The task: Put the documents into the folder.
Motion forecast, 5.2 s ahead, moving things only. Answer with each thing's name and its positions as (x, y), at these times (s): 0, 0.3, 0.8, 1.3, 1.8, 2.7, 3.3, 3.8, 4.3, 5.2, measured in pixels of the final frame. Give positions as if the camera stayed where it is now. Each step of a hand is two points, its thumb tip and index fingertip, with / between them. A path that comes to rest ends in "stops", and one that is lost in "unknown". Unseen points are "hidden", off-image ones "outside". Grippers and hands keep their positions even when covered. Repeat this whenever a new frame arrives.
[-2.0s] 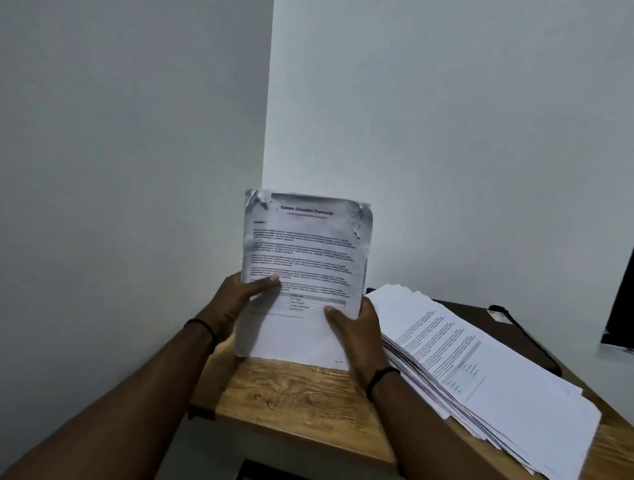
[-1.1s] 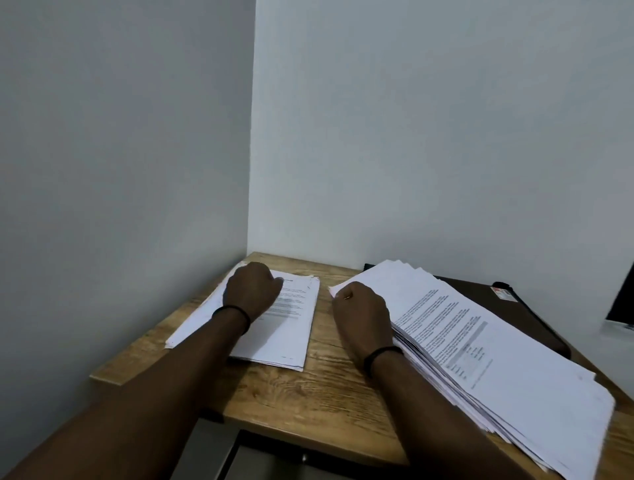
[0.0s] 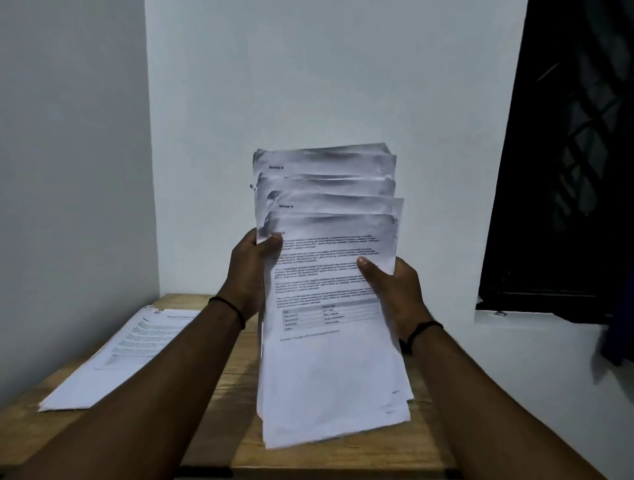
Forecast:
thick stack of printed papers: (332, 302) (341, 254) (343, 299) (344, 297) (351, 324) (361, 335) (355, 337) (355, 336) (359, 339) (359, 340)
left hand: (281, 240)/(285, 228) (296, 212)/(302, 208) (312, 262)/(314, 258) (314, 279)/(316, 272) (306, 286)/(310, 285) (292, 312)/(300, 318) (283, 298)/(298, 310) (283, 314)/(296, 316) stops
right hand: (356, 258)/(361, 252) (373, 244)/(379, 235) (371, 278)/(374, 267) (366, 304)/(374, 287) (370, 314)/(372, 300) (292, 330)/(299, 320) (296, 324)/(304, 333) (301, 320)/(306, 327) (322, 317)/(308, 314) (305, 319)/(309, 319)

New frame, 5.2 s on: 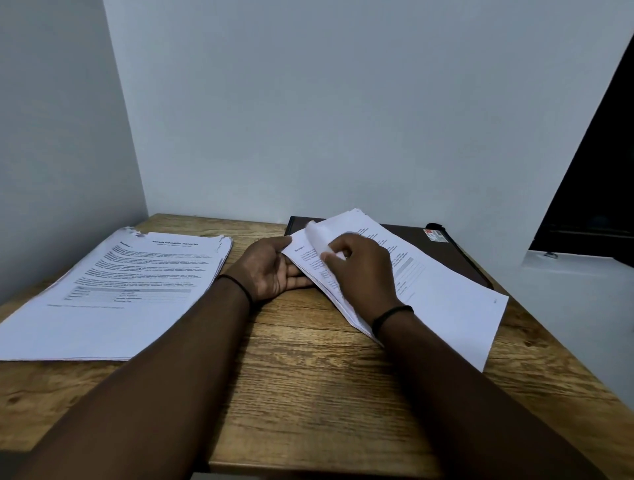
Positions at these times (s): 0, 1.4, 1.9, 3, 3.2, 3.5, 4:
thick stack of printed papers: (398, 285) (398, 288) (409, 289) (428, 281) (428, 279) (419, 303) (419, 303)
single printed sheet with torn corner: hidden hidden hidden (328, 212) (313, 209) (271, 160) (225, 154)
left hand: (295, 241)/(313, 246) (299, 255)/(314, 249) (298, 255)/(312, 250) (283, 200)/(287, 224) (249, 167)/(262, 158) (169, 92)/(189, 68) (105, 256)/(88, 253)
right hand: (324, 252)/(329, 254) (344, 252)/(331, 238) (320, 258)/(325, 266) (349, 244)/(336, 223) (327, 252)/(328, 239) (304, 177)/(344, 148) (271, 155)/(273, 154)

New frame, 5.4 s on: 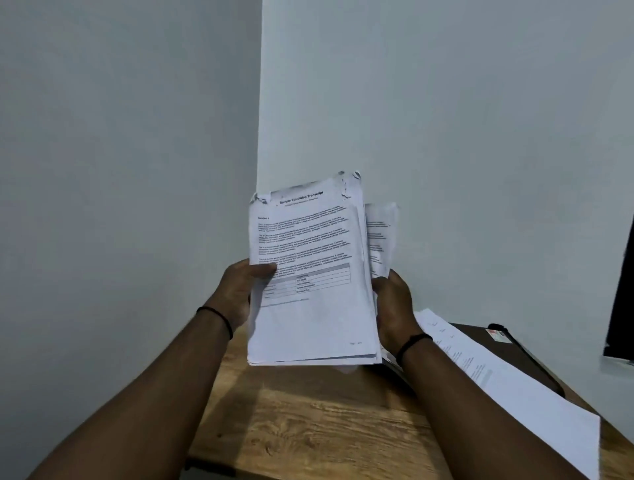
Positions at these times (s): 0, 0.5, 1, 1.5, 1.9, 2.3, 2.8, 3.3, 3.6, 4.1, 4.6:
thin paper stack with transcript title page: (309, 277) (318, 293) (317, 315) (320, 313) (316, 304) (316, 309) (309, 305) (292, 335) (280, 366) (289, 372) (289, 372)
single printed sheet with torn corner: (380, 247) (386, 250) (341, 217) (331, 217) (319, 215) hidden hidden hidden hidden hidden hidden
left hand: (275, 271)/(283, 256) (287, 281)/(286, 273) (282, 273)/(284, 267) (286, 264)/(278, 259) (286, 263)/(286, 261) (290, 281)/(291, 278) (280, 283)/(283, 280) (265, 296)/(255, 308) (251, 332)/(246, 339) (310, 326)/(307, 338) (388, 352)/(385, 366)
right hand: (374, 289)/(361, 278) (357, 267)/(368, 273) (355, 285)/(362, 281) (354, 279)/(361, 277) (351, 276)/(359, 274) (351, 294)/(358, 290) (347, 297)/(357, 295) (336, 320)/(343, 316) (327, 348)/(330, 343) (362, 333)/(357, 338) (428, 372)/(431, 380)

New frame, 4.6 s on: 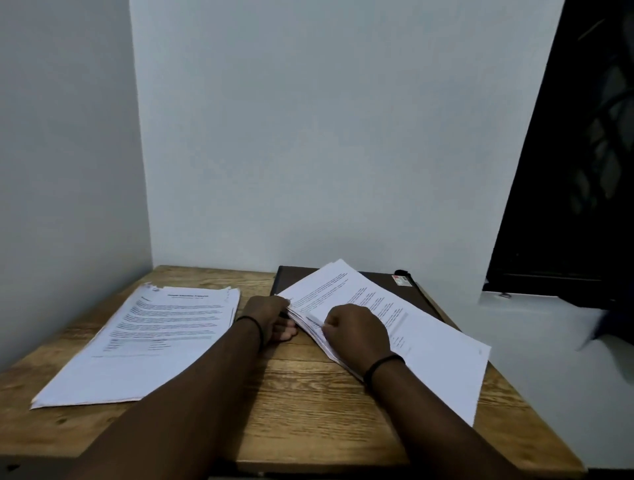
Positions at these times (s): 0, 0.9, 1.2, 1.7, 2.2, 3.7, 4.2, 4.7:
thick stack of printed papers: (391, 332) (366, 319) (361, 313) (361, 270) (364, 280) (352, 317) stops
left hand: (291, 304)/(289, 318) (308, 296)/(307, 292) (301, 277)/(308, 267) (308, 196)/(317, 192) (329, 232)/(331, 236) (287, 280)/(301, 283) (280, 275)/(302, 285) (265, 280)/(293, 283)
right hand: (324, 320)/(328, 327) (306, 296)/(304, 301) (354, 281)/(356, 269) (392, 228)/(411, 226) (393, 255)/(397, 248) (280, 305)/(292, 294) (289, 293)/(297, 308) (282, 304)/(290, 293)

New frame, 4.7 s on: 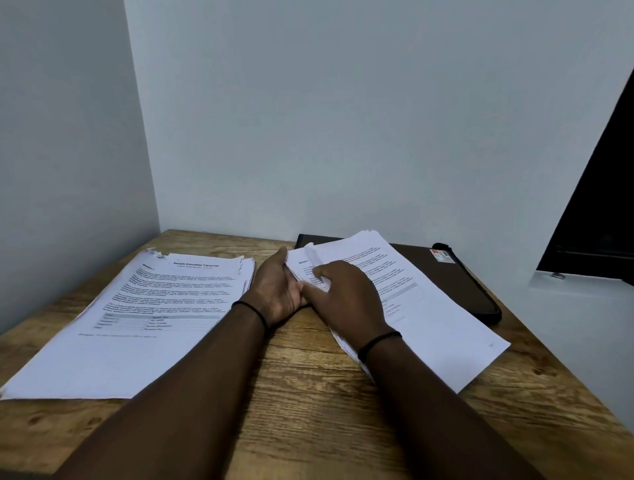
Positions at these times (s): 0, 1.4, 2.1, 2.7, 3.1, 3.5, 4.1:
thick stack of printed papers: (396, 307) (398, 309) (405, 310) (403, 314) (406, 314) (408, 313) (414, 316)
left hand: (283, 249)/(317, 254) (296, 238)/(322, 251) (290, 256)/(318, 256) (301, 244)/(324, 254) (295, 252)/(321, 258) (297, 252)/(320, 255) (315, 239)/(321, 245)
right hand: (304, 280)/(313, 267) (308, 273)/(318, 289) (308, 281)/(316, 267) (319, 265)/(327, 281) (334, 259)/(336, 268) (322, 269)/(328, 275) (344, 253)/(341, 271)

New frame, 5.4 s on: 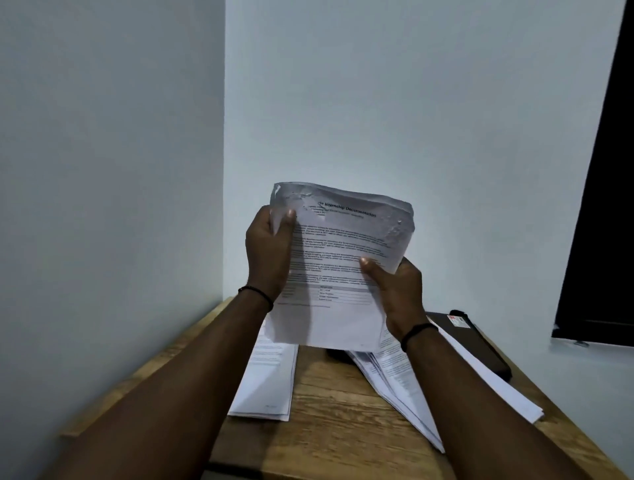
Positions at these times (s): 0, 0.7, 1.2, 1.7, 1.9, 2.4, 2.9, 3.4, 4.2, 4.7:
thin paper stack with transcript title page: (263, 376) (263, 376) (213, 360) (222, 331) (230, 325) (265, 303) stops
thick stack of printed papers: (451, 371) (451, 371) (451, 371) (451, 371) (451, 371) (451, 371) (451, 371) (451, 371) (438, 370) (434, 373)
printed internship document sheets: (332, 269) (316, 315) (273, 375) (267, 352) (269, 343) (268, 302) (267, 302) (232, 356) (227, 352) (227, 352)
left hand: (290, 210)/(290, 224) (205, 343)/(190, 337) (201, 361)/(193, 358) (219, 332)/(203, 328) (222, 325)/(210, 320) (249, 275)/(251, 282) (240, 305)/(244, 305) (199, 341)/(190, 340) (333, 331)/(329, 341) (348, 320)/(347, 324)
right hand: (361, 261)/(369, 254) (343, 305)/(345, 306) (309, 362)/(315, 358) (301, 340)/(306, 339) (301, 330)/(304, 331) (302, 287)/(304, 282) (305, 320)/(307, 318) (277, 345)/(280, 354) (363, 337)/(374, 340) (360, 336)/(373, 352)

